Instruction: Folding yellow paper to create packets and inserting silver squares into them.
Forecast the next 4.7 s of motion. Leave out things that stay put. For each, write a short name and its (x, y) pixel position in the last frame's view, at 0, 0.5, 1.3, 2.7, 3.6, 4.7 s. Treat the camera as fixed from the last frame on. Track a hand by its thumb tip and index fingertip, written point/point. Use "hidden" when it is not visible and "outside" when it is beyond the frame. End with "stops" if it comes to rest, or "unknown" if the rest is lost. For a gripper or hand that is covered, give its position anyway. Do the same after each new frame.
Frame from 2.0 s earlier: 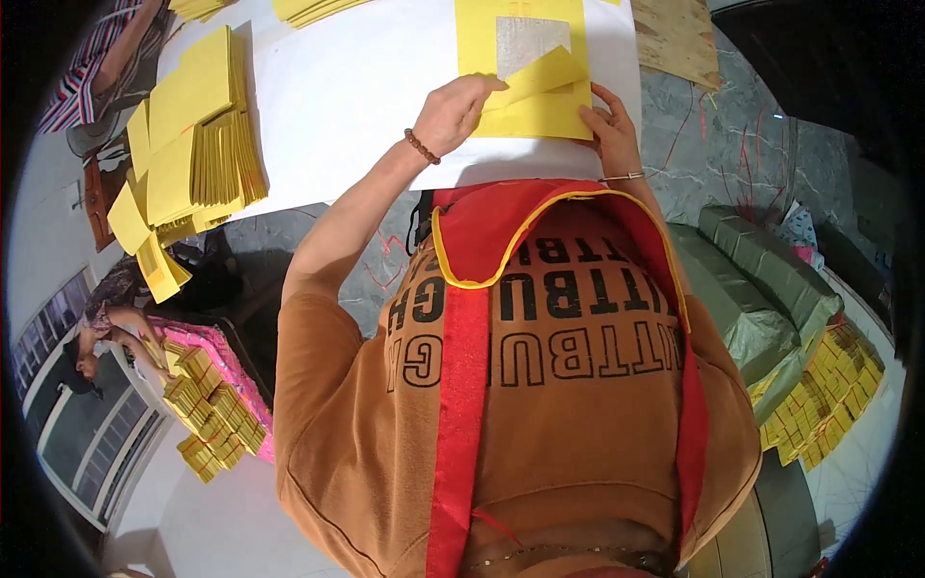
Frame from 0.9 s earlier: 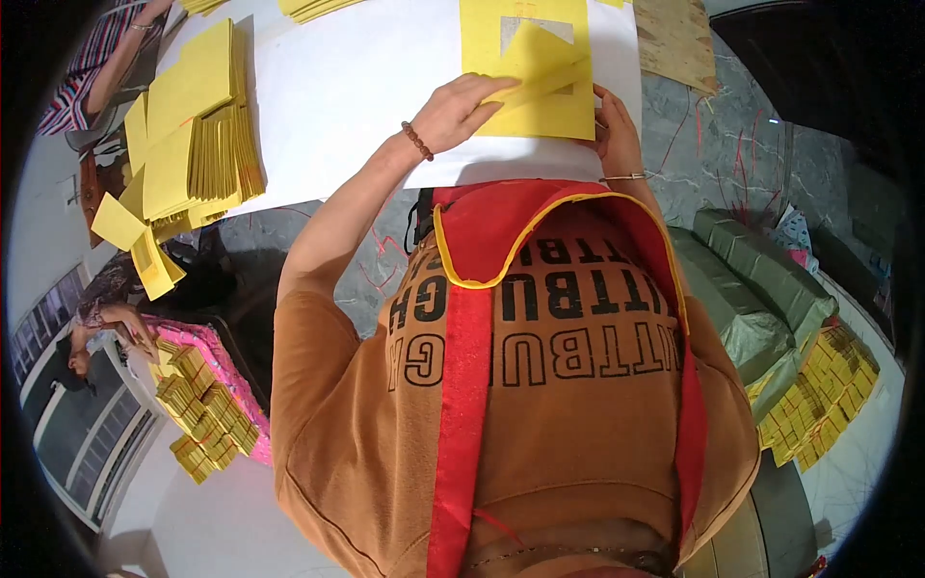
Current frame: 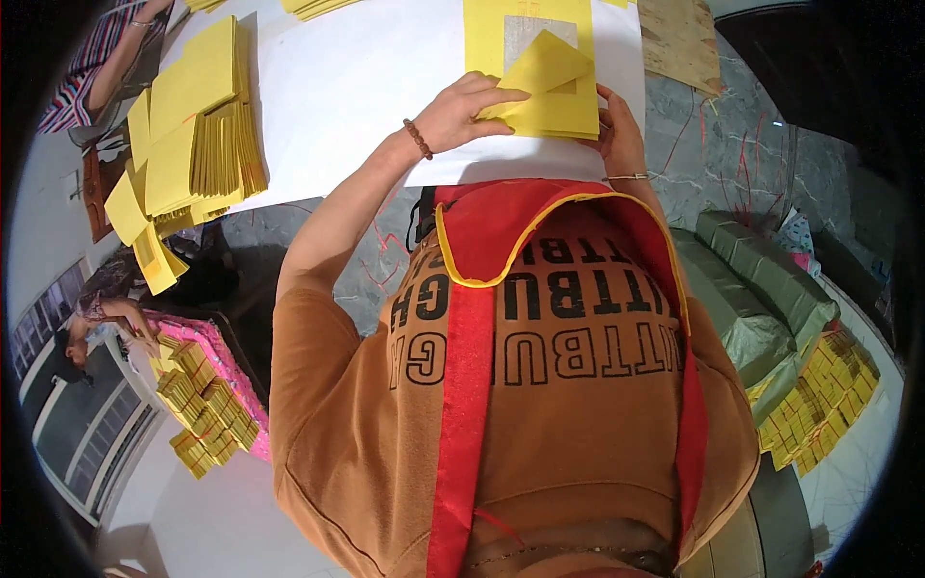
right hand: (611, 95)/(593, 87) (589, 106)/(592, 88) (593, 107)/(592, 89) (604, 98)/(594, 89) (598, 103)/(593, 90) (610, 96)/(600, 88)

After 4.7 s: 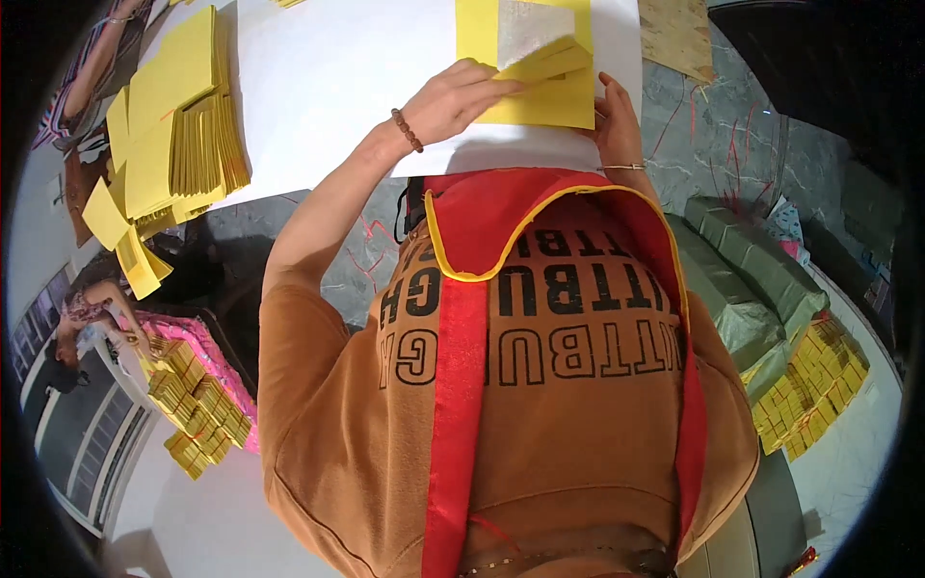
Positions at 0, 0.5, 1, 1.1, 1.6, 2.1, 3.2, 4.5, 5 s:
left hand: (496, 111)/(519, 90) (501, 129)/(524, 97) (498, 124)/(517, 95) (498, 123)/(516, 95) (491, 95)/(520, 87) (496, 111)/(517, 91) (496, 128)/(524, 97) (495, 111)/(515, 100) (497, 104)/(496, 97)
right hand: (606, 85)/(595, 76) (589, 95)/(594, 76) (608, 85)/(592, 76) (606, 86)/(589, 77) (601, 87)/(591, 78) (599, 91)/(593, 77) (606, 102)/(602, 86) (593, 103)/(597, 81) (609, 91)/(609, 72)

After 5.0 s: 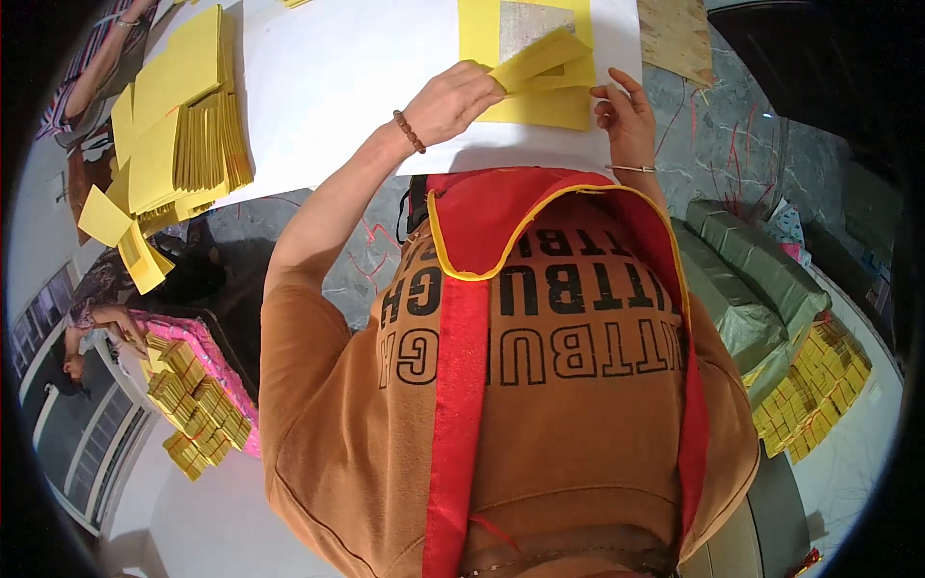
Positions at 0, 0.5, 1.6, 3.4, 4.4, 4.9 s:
left hand: (498, 103)/(497, 97) (491, 102)/(524, 90) (491, 102)/(505, 93) (481, 76)/(482, 78) stops
right hand: (608, 89)/(607, 71) (595, 105)/(597, 87) (603, 99)/(600, 87) (598, 87)/(581, 78) (589, 97)/(588, 77) (588, 98)/(589, 74)

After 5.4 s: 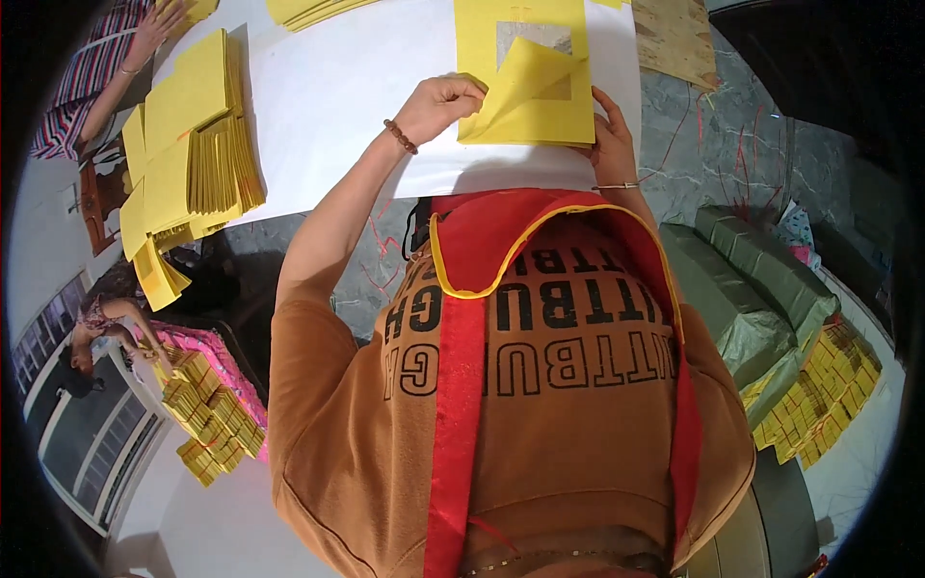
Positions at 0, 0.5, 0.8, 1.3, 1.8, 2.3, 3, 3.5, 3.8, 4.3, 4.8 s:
left hand: (475, 103)/(483, 104) (508, 137)/(512, 108) (501, 129)/(498, 114) (492, 105)/(488, 107) (486, 101)/(486, 105) (485, 98)/(488, 104) (475, 95)/(480, 103) (492, 107)/(494, 110) (507, 77)/(506, 77) (536, 41)/(534, 45) (538, 44)/(541, 42)
right hand: (587, 114)/(589, 91) (596, 107)/(588, 92) (603, 103)/(589, 92) (600, 105)/(585, 95) (601, 103)/(583, 94) (598, 105)/(584, 96) (603, 102)/(582, 94) (600, 84)/(573, 77) (549, 86)/(557, 68) (521, 85)/(539, 55) (544, 75)/(554, 48)

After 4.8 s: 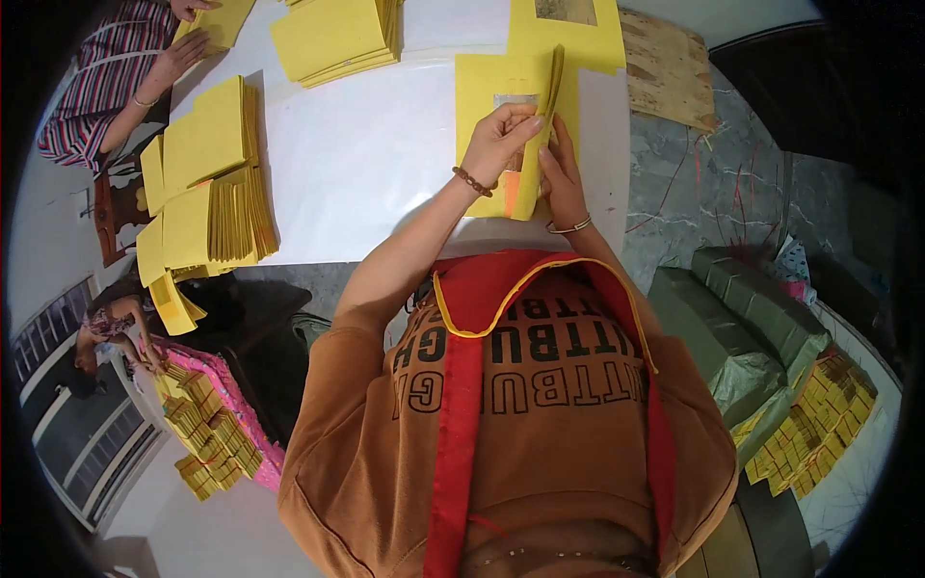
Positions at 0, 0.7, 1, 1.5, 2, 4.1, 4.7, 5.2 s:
left hand: (534, 118)/(537, 113) (526, 126)/(527, 117) (534, 128)/(536, 102) (548, 127)/(537, 110) (554, 130)/(539, 108) (554, 127)/(544, 114) (526, 123)/(527, 110) (553, 131)/(539, 112)
right hand: (537, 148)/(550, 117) (535, 154)/(549, 123) (520, 163)/(550, 119) (513, 171)/(550, 120) (514, 173)/(549, 123) (523, 161)/(548, 121) (540, 150)/(548, 124) (523, 160)/(545, 122)

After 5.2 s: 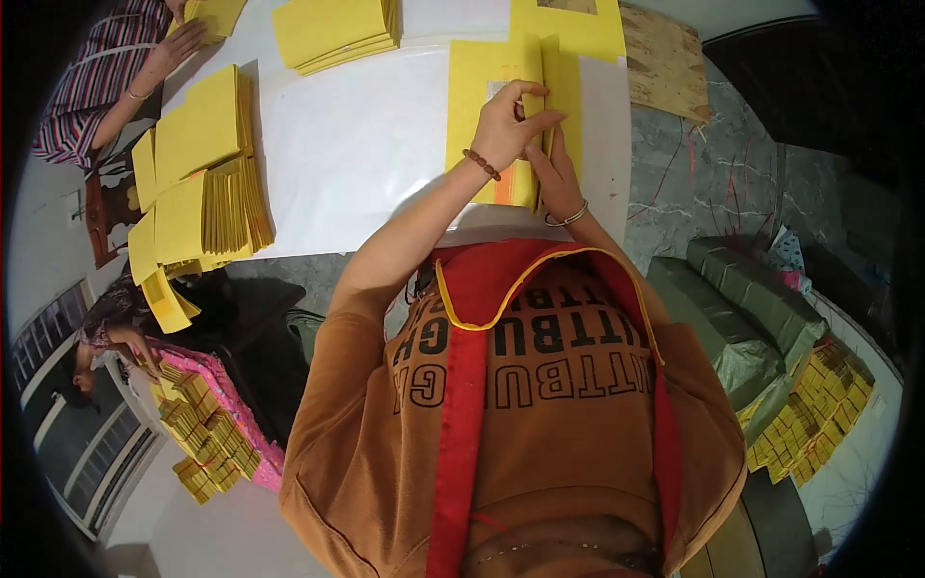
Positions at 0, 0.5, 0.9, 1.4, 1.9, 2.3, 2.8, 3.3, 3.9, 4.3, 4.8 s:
left hand: (557, 117)/(543, 98) (548, 112)/(543, 100) (523, 108)/(524, 92) (553, 115)/(542, 94) (533, 105)/(533, 101) (538, 106)/(537, 87) (551, 117)/(542, 91) (537, 110)/(534, 107) (537, 111)/(534, 107) (536, 112)/(535, 93) (550, 116)/(545, 96)
right hand: (527, 145)/(547, 109) (537, 143)/(551, 112) (549, 138)/(549, 108) (536, 141)/(550, 112) (545, 137)/(553, 109) (537, 139)/(549, 112) (543, 135)/(550, 112) (558, 136)/(549, 110) (548, 138)/(551, 111) stops

